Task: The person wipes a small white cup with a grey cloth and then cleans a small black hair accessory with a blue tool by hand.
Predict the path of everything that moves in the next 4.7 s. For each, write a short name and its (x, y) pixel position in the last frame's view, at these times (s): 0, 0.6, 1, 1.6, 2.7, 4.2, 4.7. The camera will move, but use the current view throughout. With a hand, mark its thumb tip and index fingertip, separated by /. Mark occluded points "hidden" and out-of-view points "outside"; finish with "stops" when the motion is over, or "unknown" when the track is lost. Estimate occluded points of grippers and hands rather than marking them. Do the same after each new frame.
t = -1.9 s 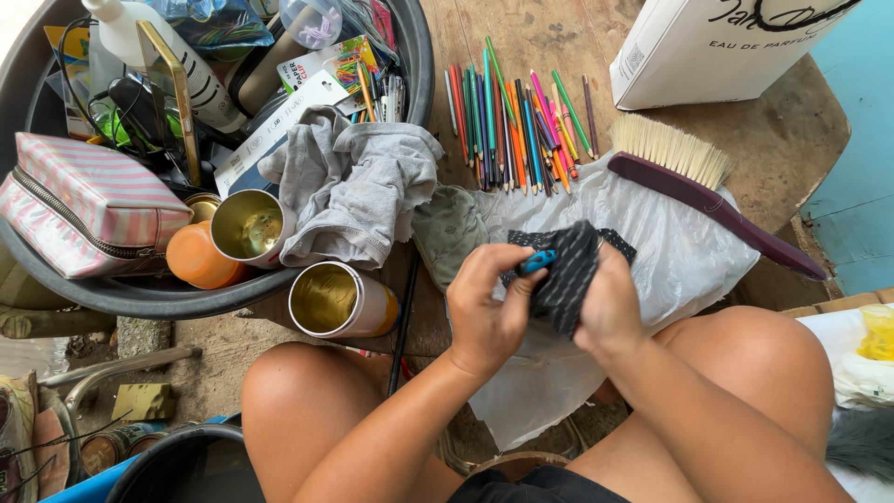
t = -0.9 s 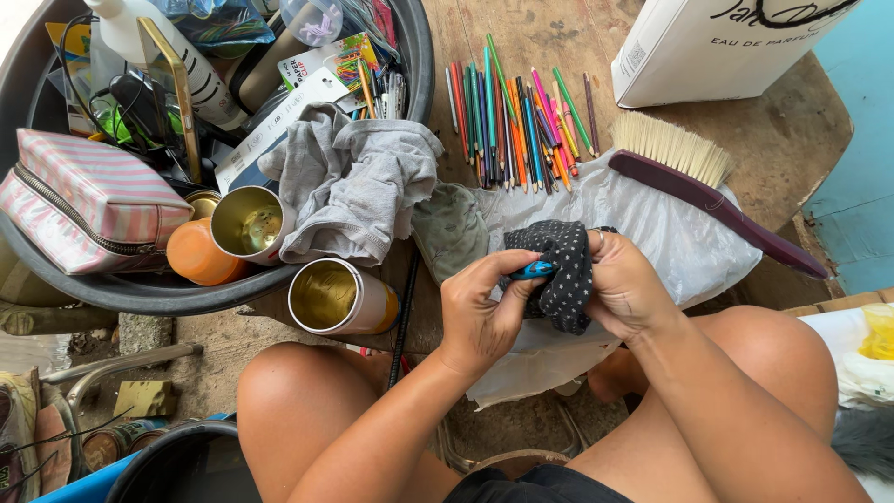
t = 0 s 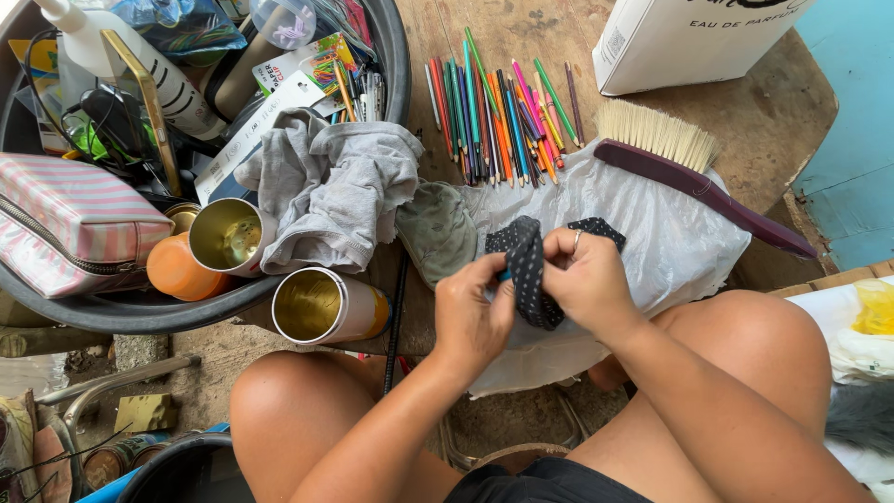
black polka-dot cloth: (531, 265) (530, 268) (591, 237) (585, 253) (559, 252) (565, 254) (577, 263)
small blue plastic clip: (504, 275) (501, 272) (502, 250) (524, 250) (533, 258) stops
left hand: (514, 275)/(514, 260) (510, 277)/(511, 263) (511, 259)/(513, 246) (512, 255)/(524, 242) (532, 267)/(537, 256) (521, 267)/(540, 254) (508, 257)/(535, 258)
right hand: (525, 261)/(539, 266) (528, 265)/(526, 274) (616, 215)/(597, 203) (586, 255)/(583, 238) (551, 250)/(548, 256) (555, 261)/(548, 266) (625, 239)/(603, 236)

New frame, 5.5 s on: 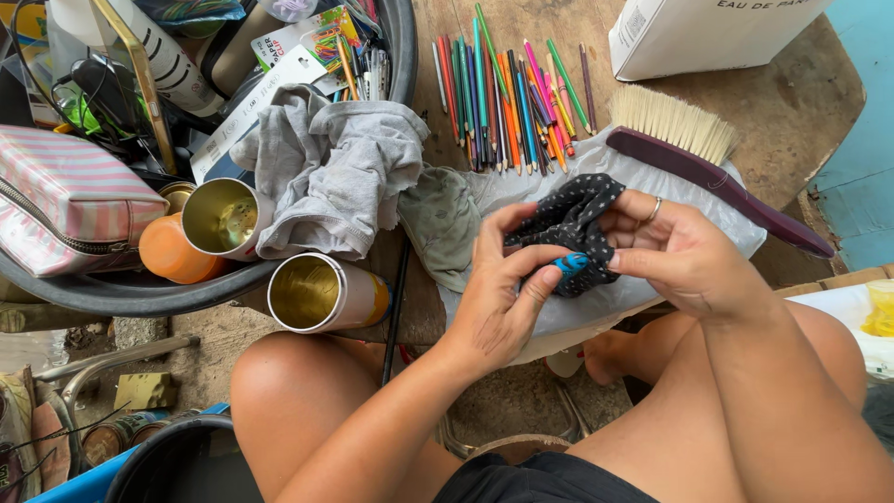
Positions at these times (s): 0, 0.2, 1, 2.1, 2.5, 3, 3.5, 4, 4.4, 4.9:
black polka-dot cloth: (573, 228) (595, 225) (604, 229) (557, 250) (573, 236) (562, 241) (557, 244) (587, 244) (576, 247) (583, 257)
small blue plastic clip: (568, 264) (570, 245) (527, 233) (538, 247) (526, 234) (530, 244) (527, 248) (541, 242) (542, 251) (550, 253)
left hand: (557, 272)/(564, 257) (551, 255)/(569, 240) (513, 232)/(539, 228) (531, 246)/(534, 246) (518, 243)/(522, 242) (520, 243)/(525, 256) (524, 248)/(529, 255) (528, 245)/(527, 246) (550, 264)/(547, 236) (550, 267)/(544, 238)
right hand: (617, 261)/(586, 201) (652, 222)/(629, 178) (691, 220)/(640, 208) (558, 229)/(547, 225) (585, 187)/(573, 196) (552, 257)/(545, 235) (553, 241)/(544, 221) (606, 230)/(581, 214) (569, 257)/(559, 235) (583, 249)/(573, 239)

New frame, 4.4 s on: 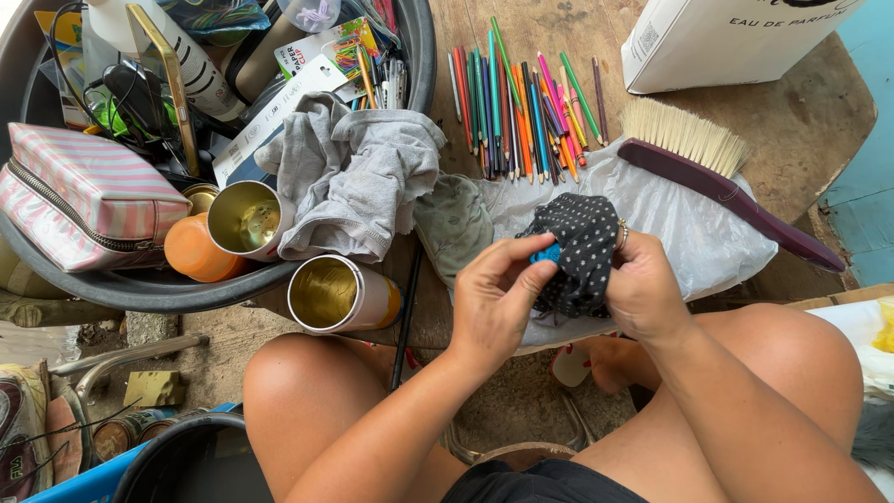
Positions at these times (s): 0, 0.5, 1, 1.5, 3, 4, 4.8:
black polka-dot cloth: (580, 251) (586, 261) (592, 269) (581, 268) (580, 273) (559, 279) (577, 276)
left hand: (554, 267)/(551, 240) (554, 270)/(549, 241) (534, 269)/(534, 245) (540, 270)/(545, 250) (550, 279)/(544, 255) (533, 282)/(536, 260) (546, 276)/(537, 255)
right hand: (572, 261)/(563, 240) (586, 254)/(577, 244) (594, 254)/(583, 246) (576, 246)/(563, 240) (577, 265)/(567, 252) (547, 282)/(542, 268) (577, 267)/(566, 260)

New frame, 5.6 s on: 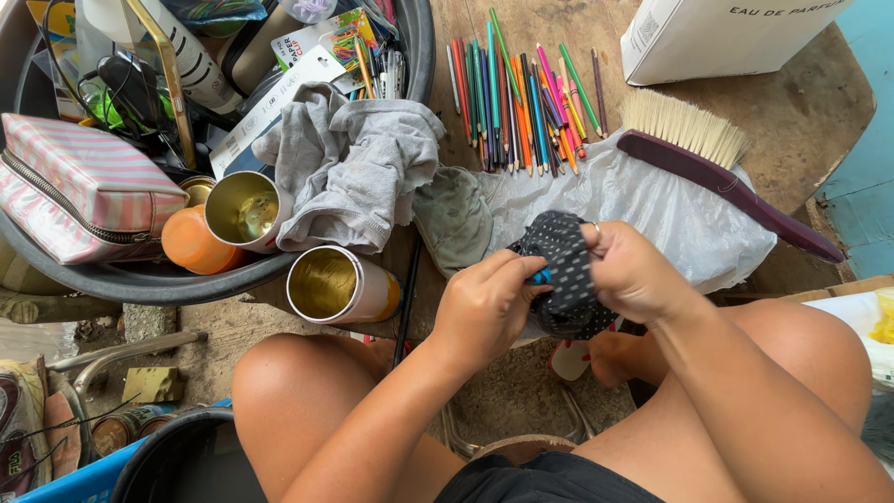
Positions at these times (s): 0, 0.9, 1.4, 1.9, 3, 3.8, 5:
black polka-dot cloth: (567, 272) (576, 270) (572, 270) (573, 266) (557, 266) (588, 268) (569, 268)
small blue plastic clip: (539, 277) (549, 269) (542, 259) (549, 268) (542, 278) (544, 264) (541, 259)
left hand: (537, 283)/(539, 261) (552, 279)/(547, 255) (549, 281)/(542, 231) (559, 284)/(556, 254) (550, 288)/(551, 264) (544, 276)/(545, 253) (548, 269)/(550, 247)
right hand: (561, 272)/(547, 262) (577, 271)/(566, 253) (572, 268)/(565, 246) (578, 268)/(573, 254) (558, 256)/(571, 260) (601, 243)/(579, 240) (569, 265)/(556, 250)

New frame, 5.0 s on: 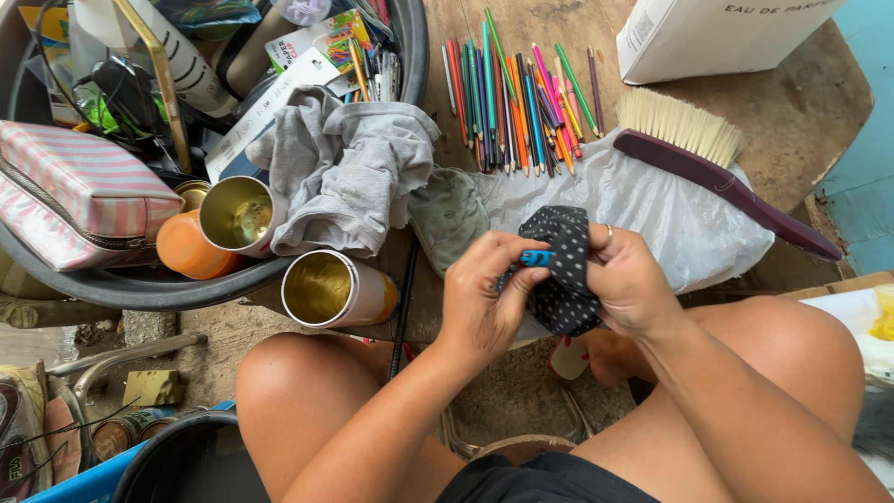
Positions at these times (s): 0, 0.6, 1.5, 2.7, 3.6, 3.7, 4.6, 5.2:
small blue plastic clip: (535, 258) (536, 266) (542, 270) (540, 261) (555, 268) (554, 265) (556, 261) (551, 273)
right hand: (564, 264)/(551, 249) (565, 256)/(554, 254) (574, 267)/(558, 252) (558, 249)/(555, 246) (575, 249)/(566, 237) (578, 240)/(564, 234) (578, 237)/(563, 238) (572, 261)/(562, 251)

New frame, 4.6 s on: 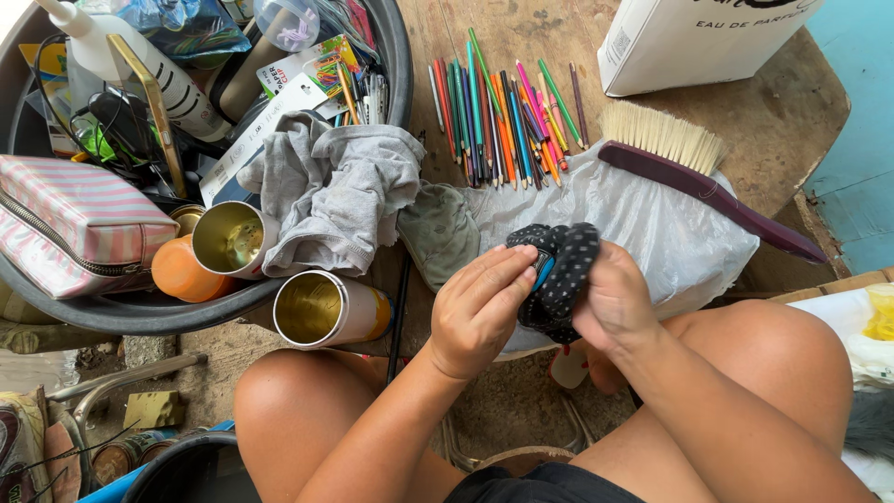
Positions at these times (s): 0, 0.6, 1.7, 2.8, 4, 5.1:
black polka-dot cloth: (562, 277) (554, 271) (576, 260) (547, 283) (551, 275) (549, 284)
small blue plastic clip: (543, 271) (540, 283) (507, 245) (517, 267) (511, 283) (520, 283)
left hand: (529, 279)/(532, 267) (526, 287)/(531, 274) (492, 247)/(511, 216) (489, 248)/(514, 263) (485, 270)/(502, 277) (493, 264)/(519, 279)
right hand: (568, 246)/(553, 246) (562, 270)/(552, 260) (590, 239)/(582, 231) (549, 266)/(524, 263) (558, 264)/(535, 253) (543, 280)/(528, 272)

